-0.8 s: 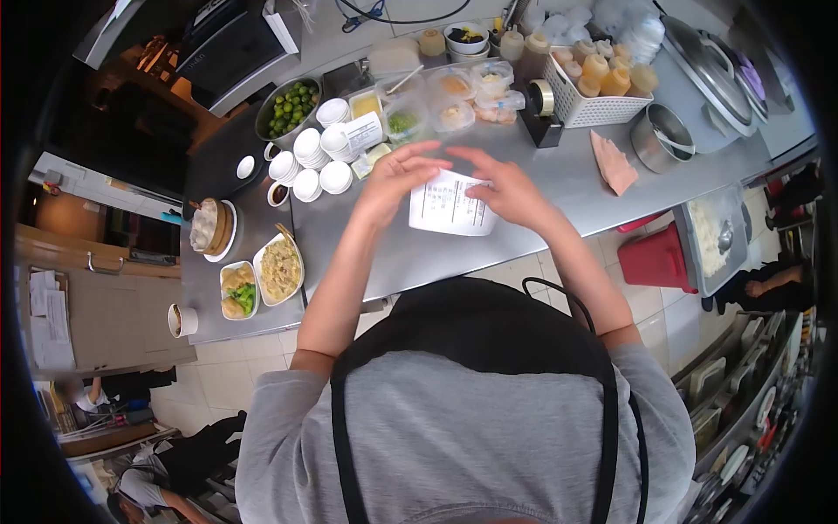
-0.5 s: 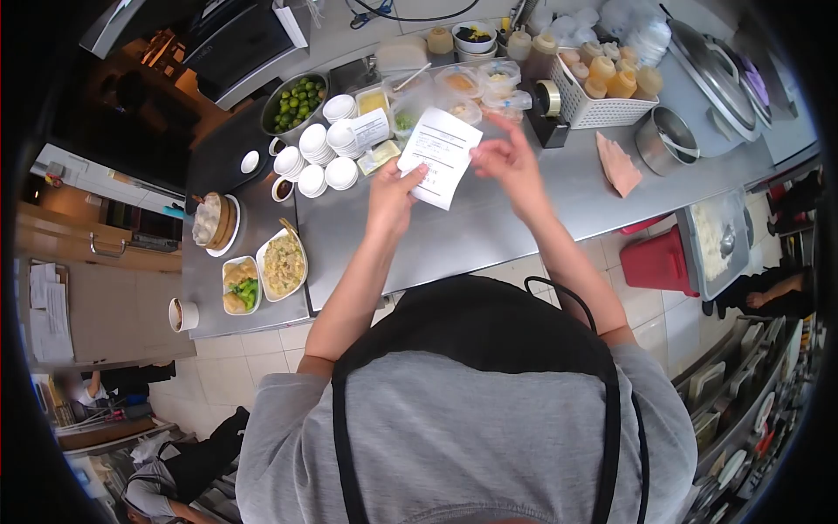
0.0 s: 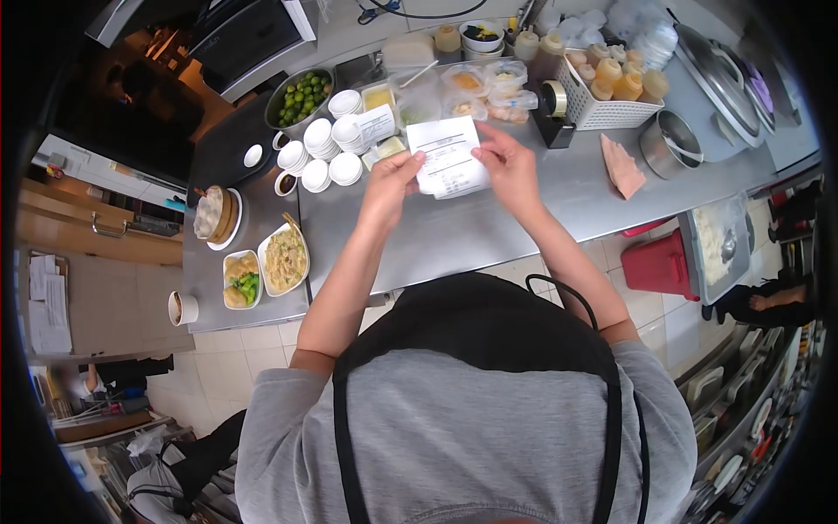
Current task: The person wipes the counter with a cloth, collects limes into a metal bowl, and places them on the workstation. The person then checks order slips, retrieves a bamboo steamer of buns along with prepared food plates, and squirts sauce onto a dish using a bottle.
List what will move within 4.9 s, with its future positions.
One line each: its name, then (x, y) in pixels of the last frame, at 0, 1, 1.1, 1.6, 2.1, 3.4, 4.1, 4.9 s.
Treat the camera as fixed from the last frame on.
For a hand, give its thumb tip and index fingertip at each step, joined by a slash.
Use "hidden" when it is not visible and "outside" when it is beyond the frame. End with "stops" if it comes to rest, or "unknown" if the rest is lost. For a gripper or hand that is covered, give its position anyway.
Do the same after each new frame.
white printed order slip: (445, 152) outside outside outside outside hidden hidden hidden
white printed order slip: (452, 168) (398, 208) (395, 212) (466, 229) (516, 258) hidden hidden hidden
left hand: (422, 151)/(432, 154) (382, 205)/(389, 199) (378, 210)/(385, 205) (456, 213)/(454, 206) (503, 247)/(501, 245) (734, 404)/(738, 398) (716, 402)/(717, 396) (628, 455)/(627, 453)
right hand: (477, 151)/(476, 132) outside unknown

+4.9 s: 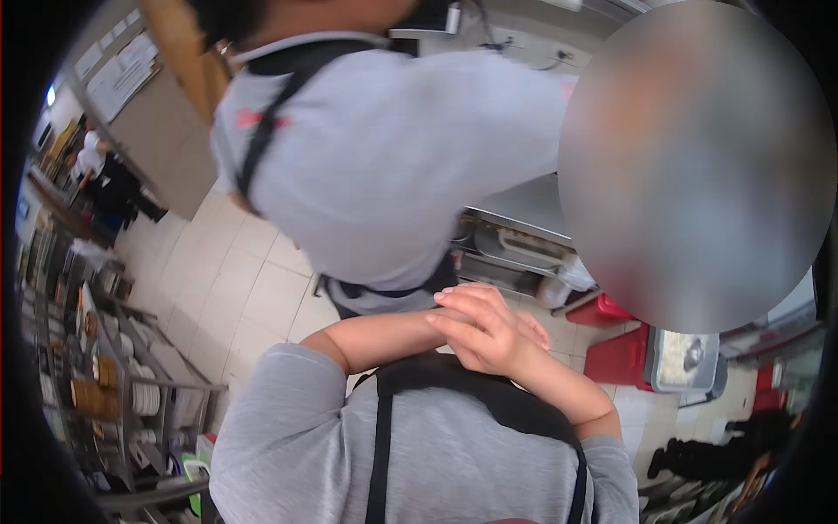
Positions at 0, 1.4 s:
right hand: (446, 327)/(435, 316) (469, 388)/(455, 377)

